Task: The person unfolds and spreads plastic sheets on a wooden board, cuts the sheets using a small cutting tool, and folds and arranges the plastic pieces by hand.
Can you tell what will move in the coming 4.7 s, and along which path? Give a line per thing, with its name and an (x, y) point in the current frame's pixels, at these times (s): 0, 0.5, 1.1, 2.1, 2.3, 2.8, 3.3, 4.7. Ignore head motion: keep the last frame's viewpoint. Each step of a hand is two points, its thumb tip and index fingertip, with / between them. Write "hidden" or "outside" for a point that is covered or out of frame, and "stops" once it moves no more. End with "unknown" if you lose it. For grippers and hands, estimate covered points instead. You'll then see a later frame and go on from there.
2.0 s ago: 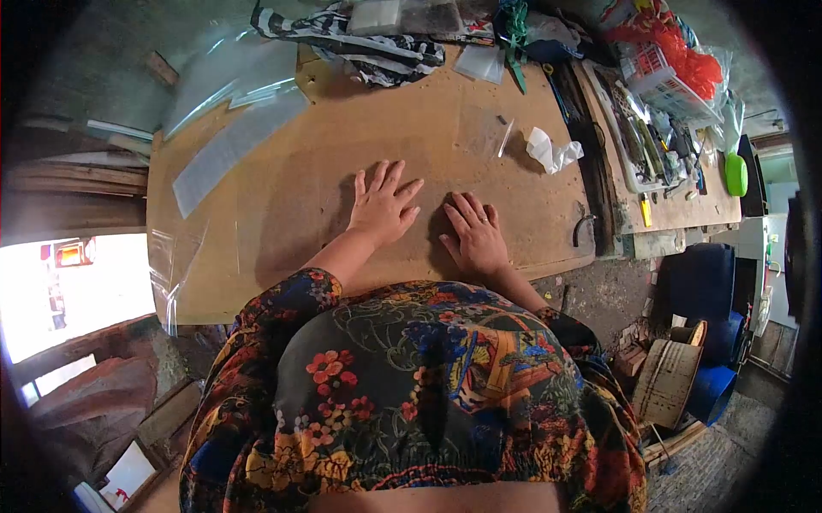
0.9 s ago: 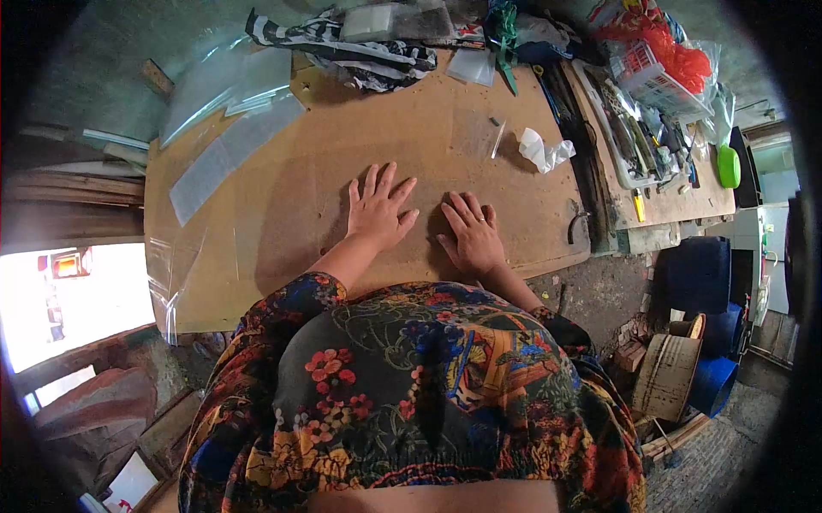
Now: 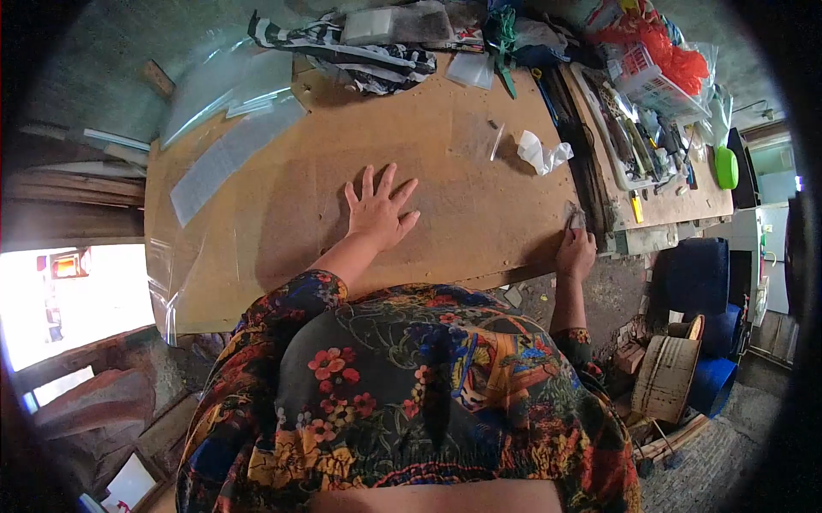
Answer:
dark curved stick tool: (573, 218) (444, 200) (433, 201) (551, 226) (546, 228) (548, 226) (547, 222) (531, 237)
clear plastic sheet: (428, 215) (428, 215) (428, 215) (428, 215) (428, 215) (344, 232) (331, 236) (292, 235)
right hand: (570, 230)/(575, 231) (462, 210)/(465, 206) (454, 210)/(458, 207) (541, 231)/(549, 221) (539, 230)/(549, 220) (542, 230)/(552, 221) (545, 229)/(553, 221) (534, 245)/(545, 237)

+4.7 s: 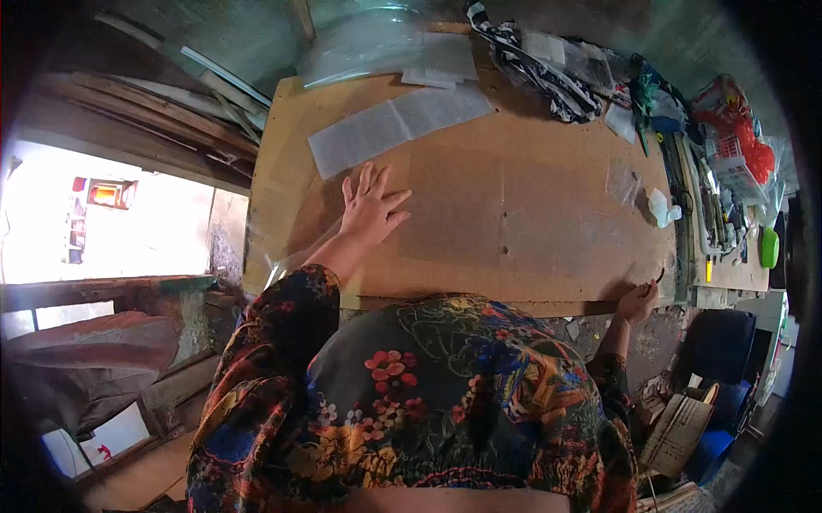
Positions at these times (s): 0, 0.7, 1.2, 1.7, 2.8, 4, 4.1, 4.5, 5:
dark curved stick tool: (659, 276) (599, 234) (436, 200) (424, 198) (663, 265) (677, 275) stops
clear plastic sheet: (475, 224) (485, 214) (485, 214) (485, 214) (485, 214) (532, 228) (517, 229) (307, 152) (309, 174)
right hand: (645, 283)/(653, 279) (586, 258)/(595, 251) (455, 215)/(450, 201) (444, 209)/(437, 198) (647, 276)/(657, 271) (553, 241)/(550, 211) (552, 232)/(545, 213) (357, 73)/(357, 74) (357, 108)/(352, 102)

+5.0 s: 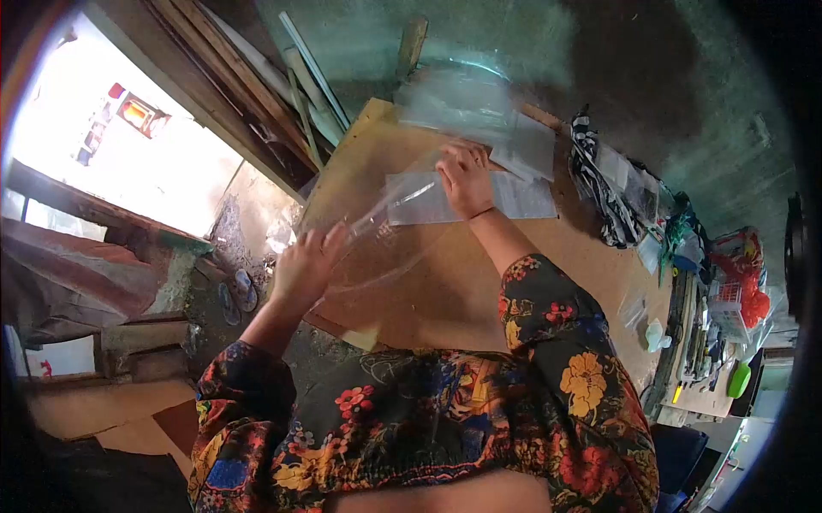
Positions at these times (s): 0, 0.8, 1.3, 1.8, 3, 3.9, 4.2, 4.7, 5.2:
long stack of translucent plastic sheets: (495, 199) (487, 216) (518, 281) (545, 300) (551, 306) (488, 183) stops
clear plastic sheet: (383, 221) (374, 205) (355, 236) stops
clear plastic sheet: hidden hidden hidden hidden (615, 324) (633, 328) (632, 314) (575, 322) (570, 313)
left hand: (321, 256)/(340, 224) (388, 266)/(387, 229) (467, 311)/(470, 322) (529, 318)/(542, 332) (552, 299)/(546, 295) (595, 358)/(615, 297) (609, 337)/(611, 331) (526, 284)/(526, 272) (530, 319)/(531, 298)
right hand: (441, 169)/(440, 163) (506, 225)/(502, 213) (542, 296)/(544, 285) (584, 333)/(587, 305) (621, 321)/(624, 319) (660, 322)/(660, 323) (674, 339)/(671, 341) (637, 333)/(633, 339) (584, 353)/(605, 340)

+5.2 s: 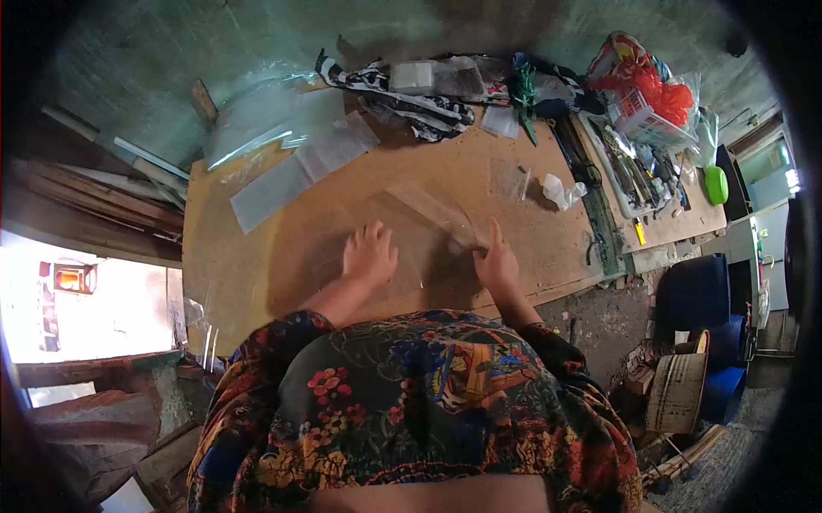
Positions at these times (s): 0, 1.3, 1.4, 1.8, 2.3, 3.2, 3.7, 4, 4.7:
dark curved stick tool: (590, 251) (590, 251) (590, 251) (590, 251) (590, 251) (590, 251) (590, 251) (590, 251) (542, 225)
clear plastic sheet: (430, 224) (434, 233) (454, 232) (466, 251) (459, 255) (458, 259) (458, 259) (461, 251) (461, 251)
left hand: (391, 252)/(383, 234) (389, 263)/(378, 219) (431, 242)/(415, 196) (471, 233)/(466, 235) (450, 246)/(449, 226) stops
right hand: (477, 252)/(493, 226) (495, 200)/(493, 202) (503, 204)/(500, 208) (499, 227)/(496, 217) (491, 246)/(497, 223) (483, 267)/(484, 242) (482, 267)/(485, 242) (564, 246)/(580, 238) (561, 240)/(561, 237)

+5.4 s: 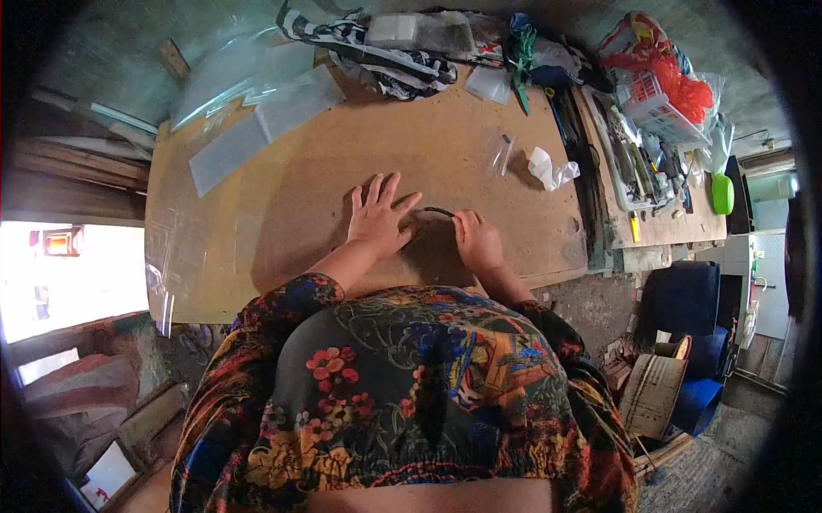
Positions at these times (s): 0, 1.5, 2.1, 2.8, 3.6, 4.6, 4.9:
dark curved stick tool: (439, 210) (597, 228) (593, 229) (591, 231) (573, 125) (520, 112) (499, 117)
clear plastic sheet: (432, 226) (432, 226) (432, 226) (432, 226) (432, 226) (328, 218) (325, 221)
small clear plastic piece: (493, 154) (493, 154) (491, 143) (449, 113) (490, 155) (397, 218) (397, 218)
left hand: (408, 228)/(416, 193) (475, 160)/(463, 143) (467, 157)/(457, 148) (439, 109)/(431, 113) (461, 141)/(448, 141) (235, 222)/(225, 203) (234, 221)/(232, 199)
right hand: (456, 219)/(458, 216) (571, 241)/(575, 235) (570, 241)/(574, 235) (571, 241)/(574, 234) (521, 160)/(545, 138) (513, 141)/(527, 122) (490, 148)/(501, 121)

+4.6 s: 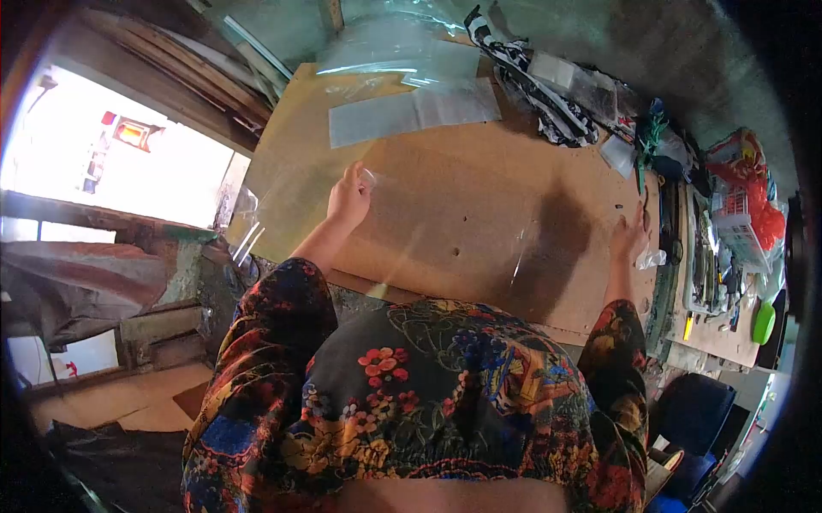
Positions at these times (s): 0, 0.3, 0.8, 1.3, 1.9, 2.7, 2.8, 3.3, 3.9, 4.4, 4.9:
dark curved stick tool: (645, 195) (628, 193) (614, 166) (470, 178) (411, 195) (385, 188) (386, 188) (382, 187) (519, 191) (658, 326) (647, 317)
clear plastic sheet: (443, 218) (444, 221) (436, 224) (436, 224) (436, 224) (436, 224) (436, 224) (436, 224) (436, 224) (436, 224) (460, 223)
left hand: (364, 187)/(360, 164) (365, 185)/(370, 164) (363, 192)/(372, 177) (379, 196)/(383, 174) unknown
right hand: (626, 215)/(642, 203) (604, 213)/(621, 194) (602, 186)/(606, 172) (467, 203)/(468, 195) (420, 215)/(420, 208) (395, 201)/(393, 195) (395, 201)/(393, 196) (393, 201)/(391, 196) (513, 219)/(515, 209) (647, 334)/(650, 332) (635, 323)/(639, 322)

